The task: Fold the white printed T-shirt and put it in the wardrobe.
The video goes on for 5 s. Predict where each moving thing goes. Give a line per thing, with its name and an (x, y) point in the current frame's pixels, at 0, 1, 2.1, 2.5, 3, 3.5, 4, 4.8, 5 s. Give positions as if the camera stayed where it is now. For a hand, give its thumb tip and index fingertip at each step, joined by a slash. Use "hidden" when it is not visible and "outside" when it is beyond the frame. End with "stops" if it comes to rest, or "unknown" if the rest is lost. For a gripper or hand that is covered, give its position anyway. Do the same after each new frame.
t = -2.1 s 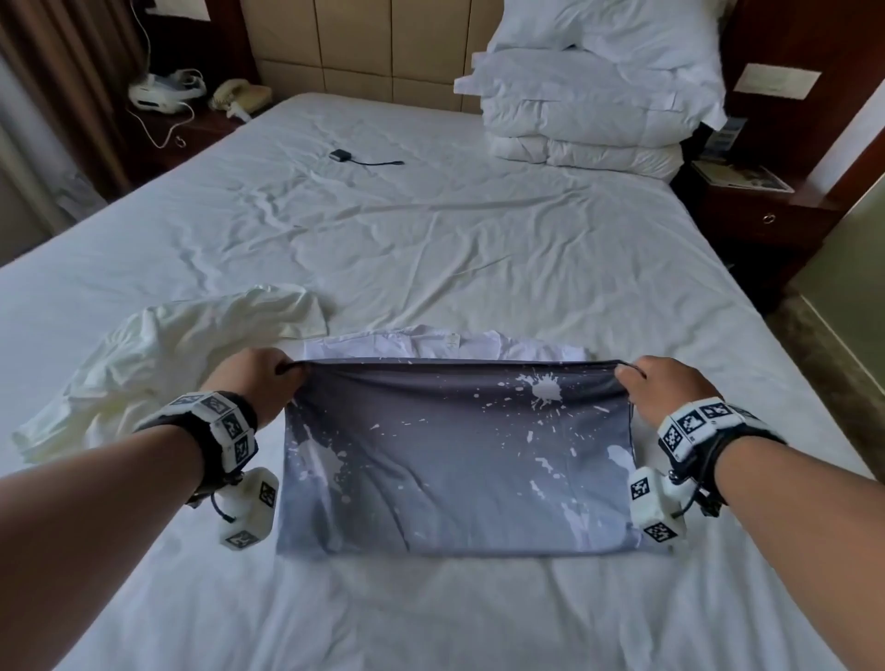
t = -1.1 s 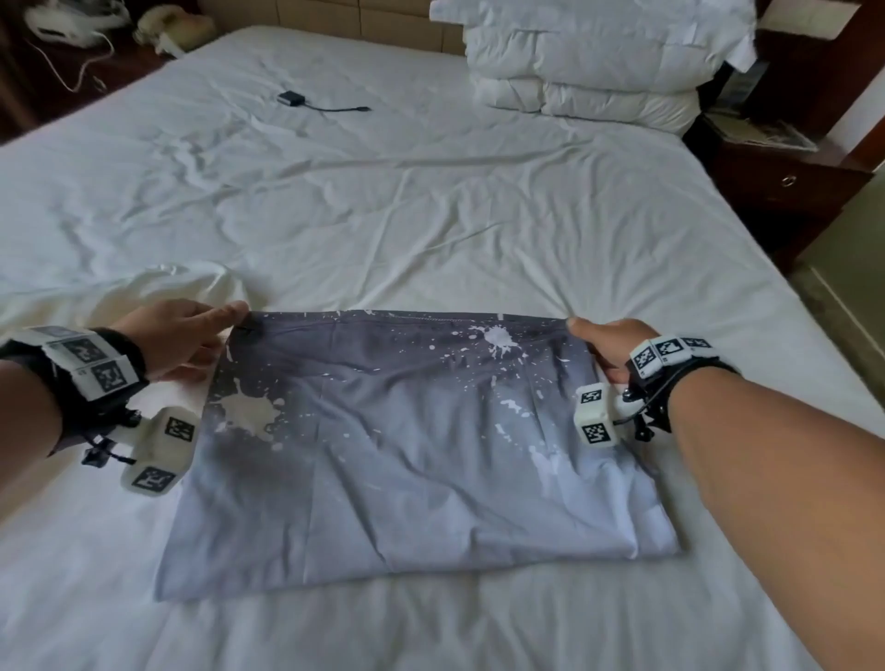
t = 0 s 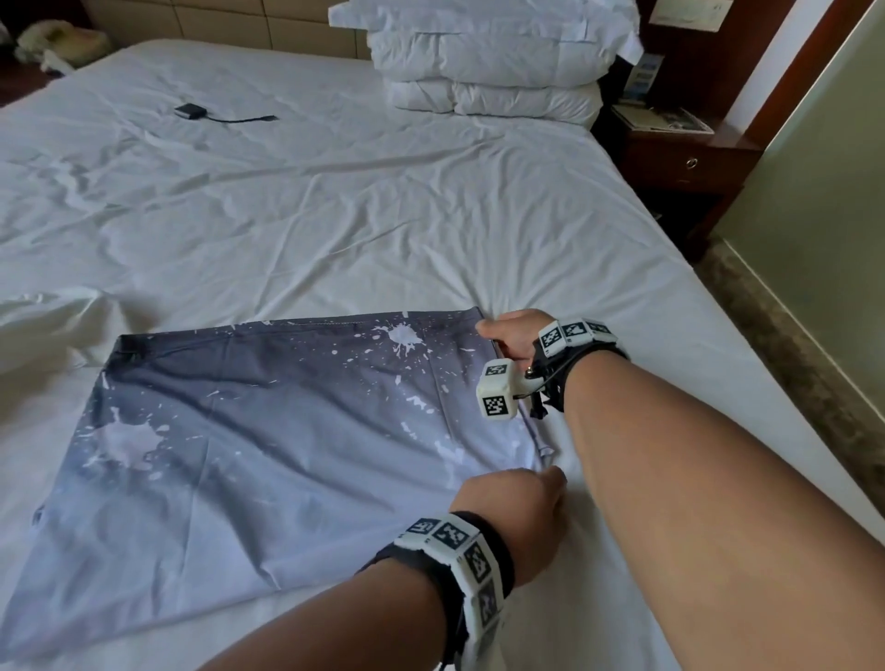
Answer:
white and gray printed T-shirt: (297, 463) (283, 449) (163, 506) (126, 528) (167, 464) (176, 476) (169, 484) stops
left hand: (559, 500)/(550, 500) (482, 511)/(488, 493) (2, 649)/(13, 622) outside (67, 591)/(25, 611) (73, 587)/(30, 608) (32, 610)/(21, 633) outside/(36, 616) (0, 657)/(31, 622)
right hand: (476, 323)/(498, 329) (454, 296)/(451, 296) (154, 309)/(169, 305) (88, 337)/(96, 341) (156, 481)/(194, 415) (282, 525)/(332, 447) (316, 557)/(327, 555) (314, 565)/(315, 550) (323, 566)/(318, 558)

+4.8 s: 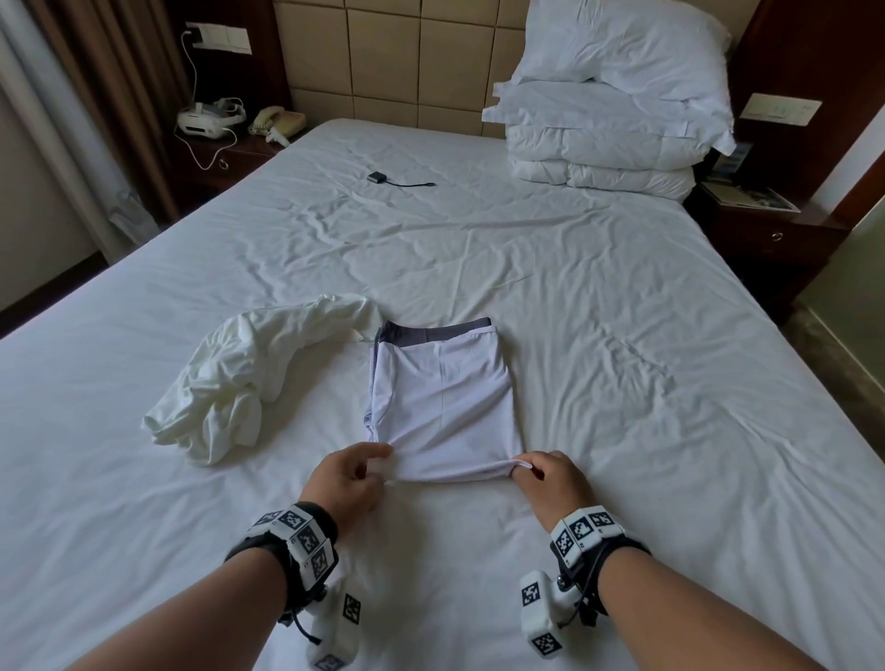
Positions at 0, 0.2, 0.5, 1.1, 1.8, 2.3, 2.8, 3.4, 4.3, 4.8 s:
white and gray printed T-shirt: (442, 401) (443, 402) (444, 388) (448, 361) (439, 360) (452, 341) (435, 359) (443, 362) (446, 365) (450, 424)
left hand: (377, 474)/(395, 455) (375, 474)/(384, 462) (387, 435)/(383, 432) (393, 317)/(397, 330) (384, 321)/(379, 343) (431, 361)/(426, 333) (428, 361)/(412, 340) (419, 354)/(407, 342) (413, 350)/(384, 353) (411, 400)/(379, 397)
right hand: (515, 471)/(512, 465) (523, 471)/(517, 468) (527, 430)/(522, 421) (509, 320)/(504, 332) (490, 322)/(500, 345) (423, 349)/(417, 331) (439, 361)/(444, 339) (468, 360)/(488, 336) (493, 357)/(496, 335) (508, 413)/(496, 384)

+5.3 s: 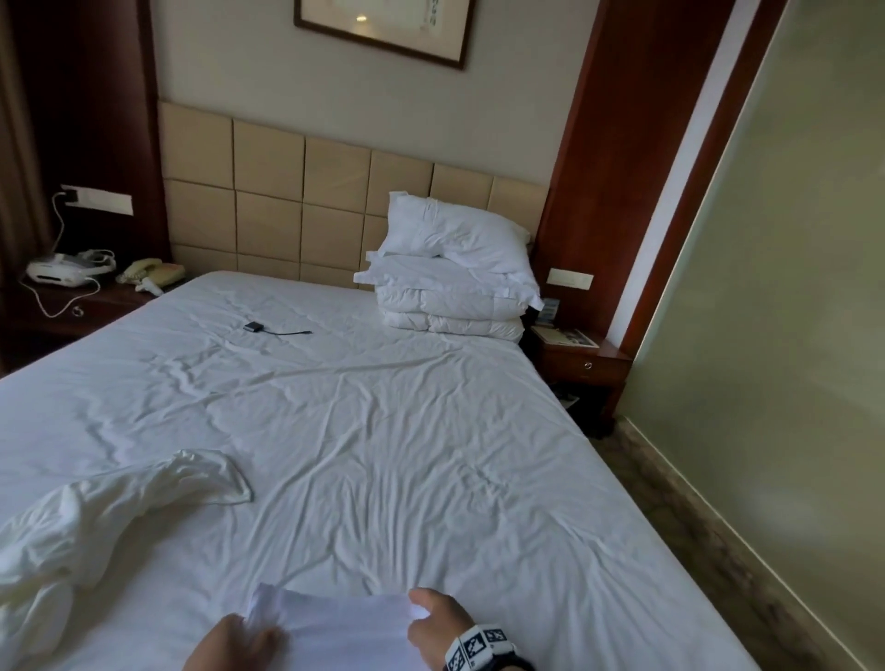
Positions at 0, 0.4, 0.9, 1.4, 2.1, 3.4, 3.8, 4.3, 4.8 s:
white and gray printed T-shirt: (340, 634) (363, 603) (362, 492) (440, 356) (665, 48) outside hidden hidden hidden
left hand: outside (283, 577)/(265, 603) (272, 464)/(259, 493) (372, 319)/(362, 324) outside outside outside unknown
right hand: (411, 615)/(411, 578) (449, 581)/(435, 536) (472, 457)/(450, 413) (524, 341)/(509, 310) (776, 48)/(742, 29) outside unknown

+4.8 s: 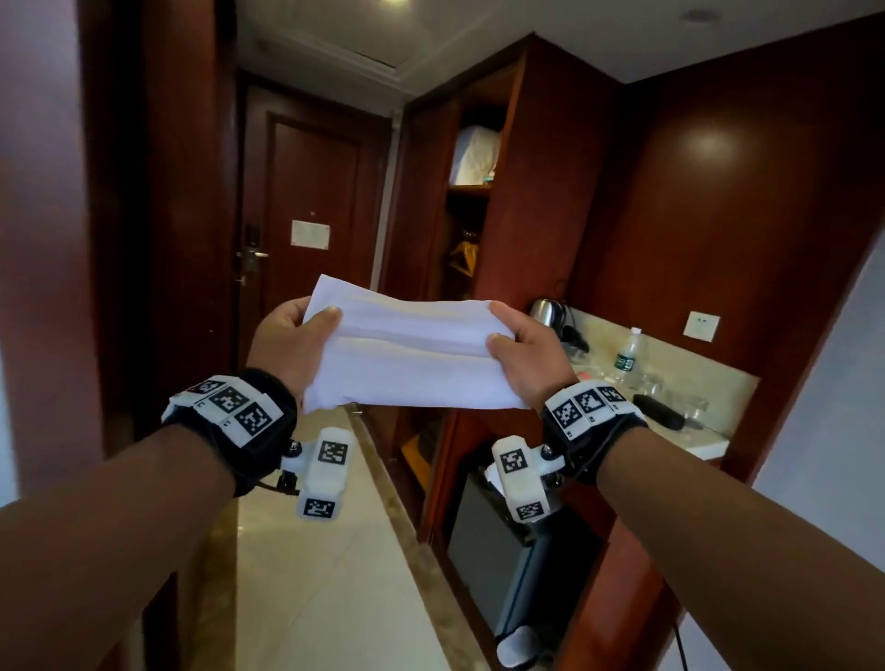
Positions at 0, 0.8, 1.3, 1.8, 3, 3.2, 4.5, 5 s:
white and gray printed T-shirt: (411, 351) (434, 279) (422, 257) (415, 243) (448, 204) (457, 195) (507, 157) (508, 160)
left hand: (333, 306)/(333, 302) (398, 256)/(397, 254) (394, 242)/(394, 240) (392, 231)/(392, 229) (432, 195)/(433, 193) (441, 187)/(444, 185) (496, 150)/(499, 154) unknown
right hand: (493, 336)/(492, 302) (475, 273)/(475, 256) (451, 251)/(448, 239) (440, 236)/(440, 226) (461, 195)/(467, 183) (469, 186)/(474, 173) (515, 154)/(519, 156) unknown

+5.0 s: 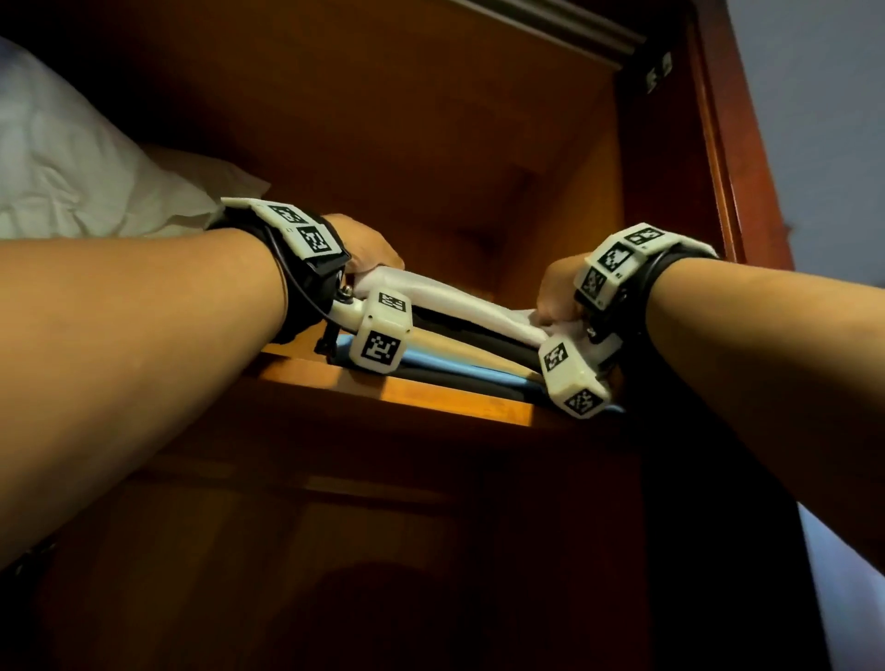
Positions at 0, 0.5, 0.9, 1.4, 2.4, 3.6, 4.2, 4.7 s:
white and gray printed T-shirt: (461, 290) (460, 302) (461, 304) (467, 311) (452, 312) (464, 323) (462, 327) (550, 362)

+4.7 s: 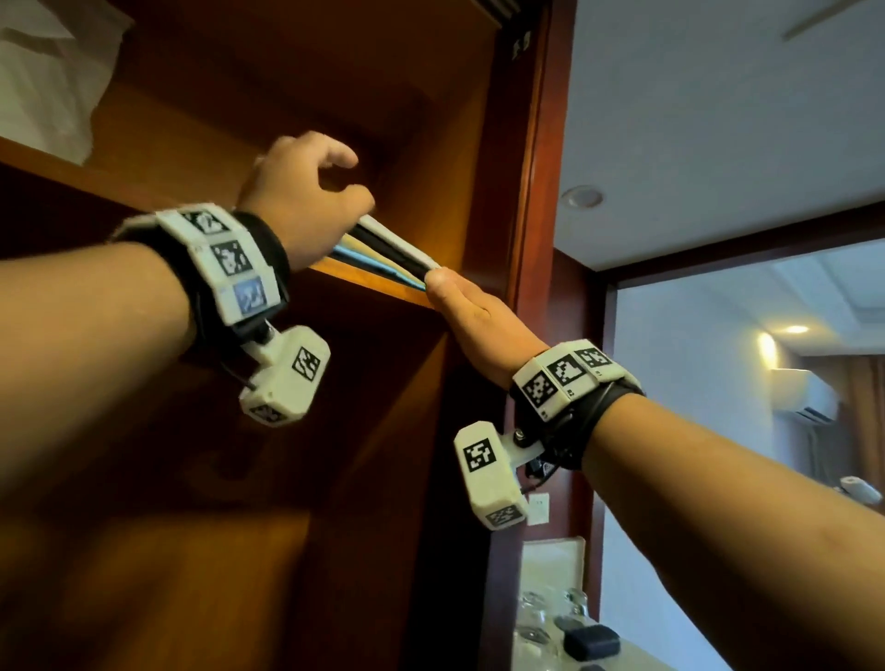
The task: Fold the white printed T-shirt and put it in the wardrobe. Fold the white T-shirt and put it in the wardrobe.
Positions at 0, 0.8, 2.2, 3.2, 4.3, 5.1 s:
left hand: (368, 189)/(360, 159) outside outside outside outside outside
right hand: (427, 269)/(422, 299) outside outside outside outside outside

